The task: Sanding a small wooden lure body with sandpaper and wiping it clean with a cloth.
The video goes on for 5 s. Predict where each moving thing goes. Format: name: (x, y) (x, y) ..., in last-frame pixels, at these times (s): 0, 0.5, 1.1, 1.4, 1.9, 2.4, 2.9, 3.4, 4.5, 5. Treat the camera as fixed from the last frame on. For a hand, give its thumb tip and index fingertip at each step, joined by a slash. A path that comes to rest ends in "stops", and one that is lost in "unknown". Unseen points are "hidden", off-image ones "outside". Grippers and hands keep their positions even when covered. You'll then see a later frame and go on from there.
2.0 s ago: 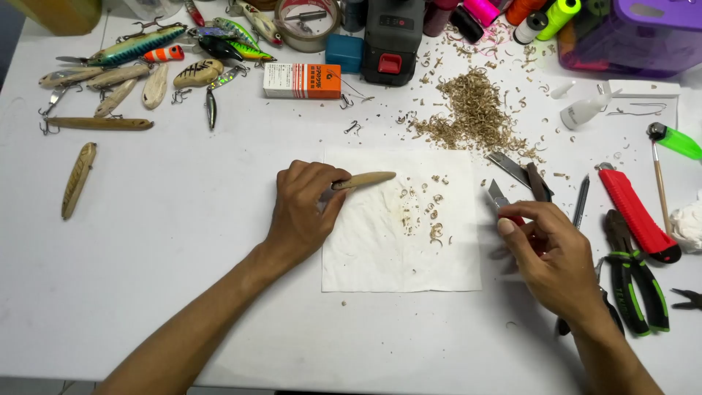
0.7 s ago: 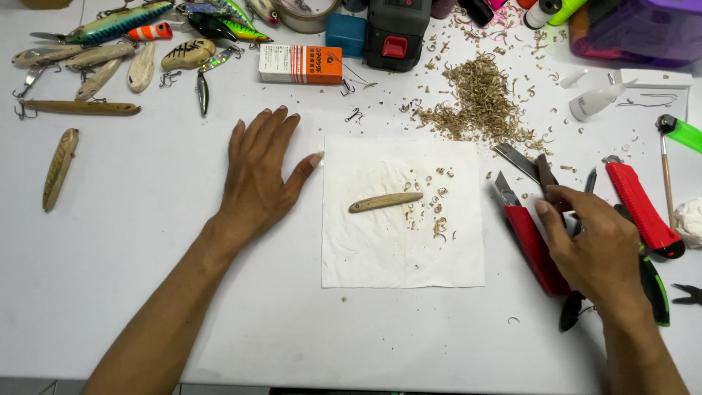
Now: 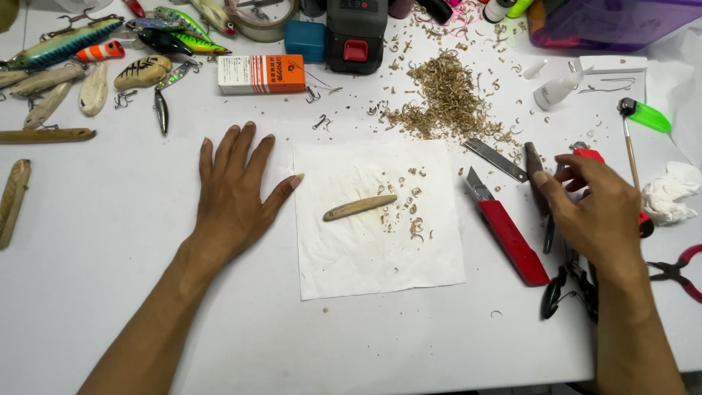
small wooden lure body: (360, 206) (361, 206) (361, 208) (358, 205) (358, 206) (358, 205) (347, 197) (338, 175) (292, 137) (373, 214)
rolled brown sandpaper: (535, 173) (518, 197) (486, 211) (424, 217) (431, 179) (438, 161) (453, 191) (386, 275) (374, 320) (430, 234)
white tissue cloth: (378, 219) (378, 219) (378, 219) (378, 219) (378, 219) (378, 219) (378, 219) (377, 218) (370, 220) (372, 236)
left hand: (295, 179)/(270, 139) (330, 205)/(320, 183) (337, 213)/(331, 214) (335, 218)/(335, 208) (333, 218)/(333, 208) (333, 218)/(333, 208) (316, 207)/(321, 203) (304, 191)/(307, 181) (258, 170)/(260, 155) (341, 227)/(344, 219)
right hand: (541, 176)/(557, 160) (503, 209)/(521, 181) (474, 218)/(484, 192) (427, 227)/(430, 196) (435, 185)/(439, 167) (440, 171)/(445, 152) (431, 196)/(463, 186) (403, 271)/(396, 259) (394, 302)/(374, 277) (437, 241)/(433, 211)

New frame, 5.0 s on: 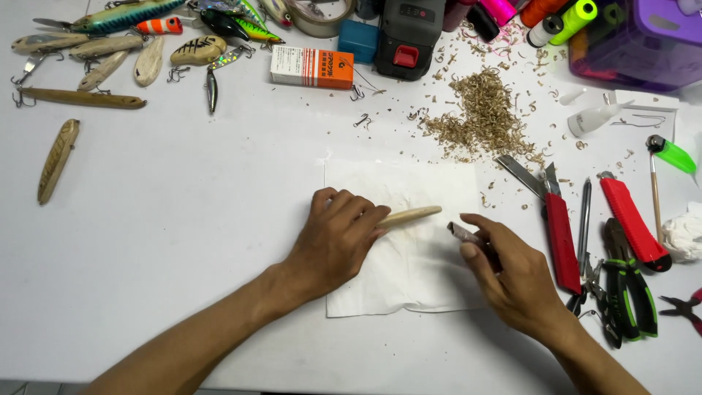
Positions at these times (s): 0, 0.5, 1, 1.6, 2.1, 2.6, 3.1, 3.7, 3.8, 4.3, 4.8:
rolled brown sandpaper: (472, 240) (463, 205) (492, 202) (451, 213) (435, 216) (428, 212) (417, 212) (442, 214) (446, 214) (444, 217) (438, 217)
left hand: (378, 224)/(383, 216) (394, 227)/(397, 215) (390, 225)/(397, 217) (382, 216)/(394, 212) (393, 217)/(395, 216) (388, 213)/(395, 213) (388, 211)/(392, 213) (390, 212)/(392, 215) stops
right hand: (469, 249)/(466, 220) (474, 207)/(453, 195) (503, 193)/(481, 183) (457, 214)/(452, 203) (443, 217)/(440, 212) (436, 211)/(430, 208) (425, 209)/(420, 206) (451, 214)/(446, 211) (452, 215)/(450, 211) (450, 217)/(448, 214) (446, 218)/(443, 215)

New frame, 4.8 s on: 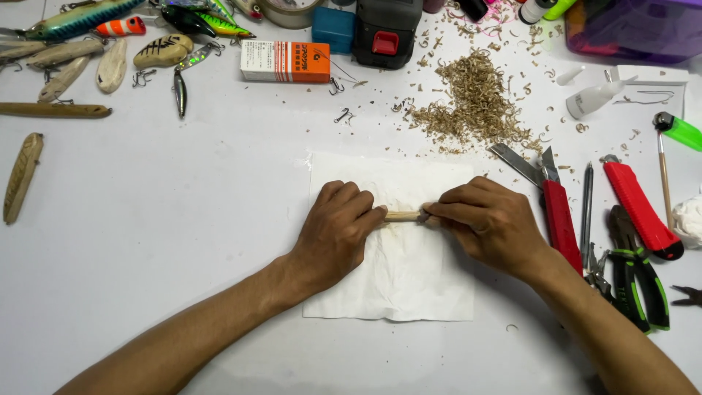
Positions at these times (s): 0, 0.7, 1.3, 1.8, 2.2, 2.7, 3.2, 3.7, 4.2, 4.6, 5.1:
rolled brown sandpaper: (427, 215) (406, 214) (420, 215) (422, 212) (410, 214) (409, 212) (419, 214) (428, 213) (435, 213) (426, 215) (436, 213)
right hand: (435, 216)/(432, 212) (414, 213)/(410, 211) (429, 214)/(424, 213) (431, 213)/(427, 209) (418, 213)/(414, 210) (418, 212)/(413, 209) (427, 213)/(423, 209) (434, 214)/(431, 210) (440, 213)/(438, 209) (432, 215)/(429, 211) (440, 213)/(439, 210)

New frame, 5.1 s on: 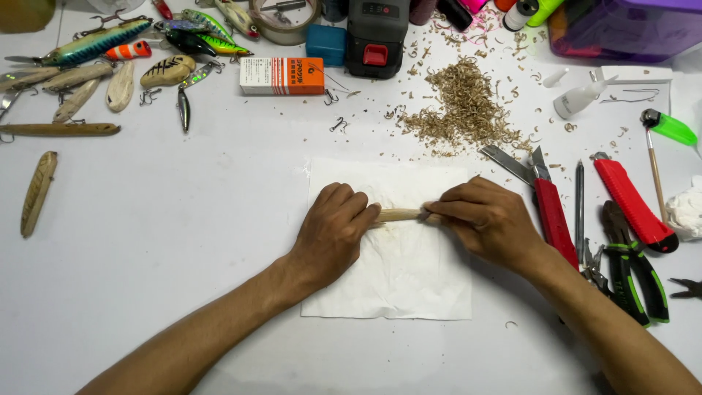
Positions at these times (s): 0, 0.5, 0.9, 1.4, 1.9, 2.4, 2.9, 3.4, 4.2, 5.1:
rolled brown sandpaper: (428, 213) (430, 214) (416, 214) (436, 207) (428, 214) (424, 217) (428, 219) (426, 218) (396, 223) (399, 223)
left hand: (372, 213)/(374, 214) (374, 214)/(375, 215) (373, 214)/(376, 215) (370, 212)/(372, 213) (372, 217)/(373, 221) (370, 221)/(375, 226) stops
right hand: (432, 213)/(431, 210) (435, 214)/(434, 211) (424, 215)/(420, 211) (442, 208)/(440, 203) (427, 212)/(425, 207) (426, 219)/(426, 216) (431, 220)/(431, 216) (428, 219)/(428, 215) (398, 222)/(400, 219) (403, 219)/(399, 220)

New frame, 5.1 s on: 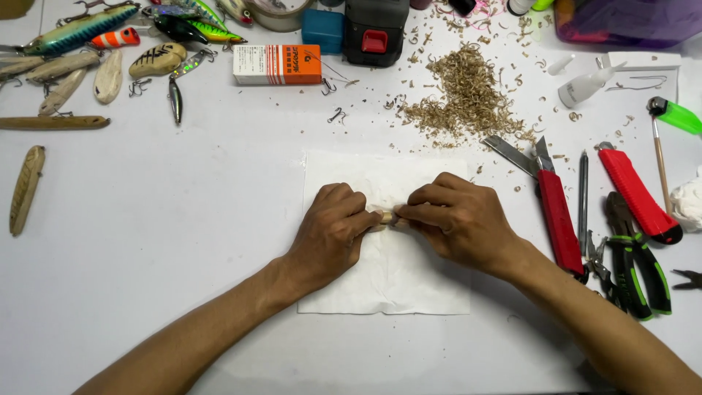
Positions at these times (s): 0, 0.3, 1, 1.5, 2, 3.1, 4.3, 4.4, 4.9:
rolled brown sandpaper: (399, 218) (426, 217) (393, 220) (403, 217) (404, 215) (397, 221) (435, 219) (429, 216) (425, 217)
right hand: (404, 215)/(400, 215) (431, 215)/(428, 213) (401, 217)/(397, 220) (411, 213)/(407, 213) (409, 213)/(406, 212) (405, 217)/(402, 219) (440, 219)/(438, 217) (434, 215)/(431, 213) (433, 215)/(430, 216)

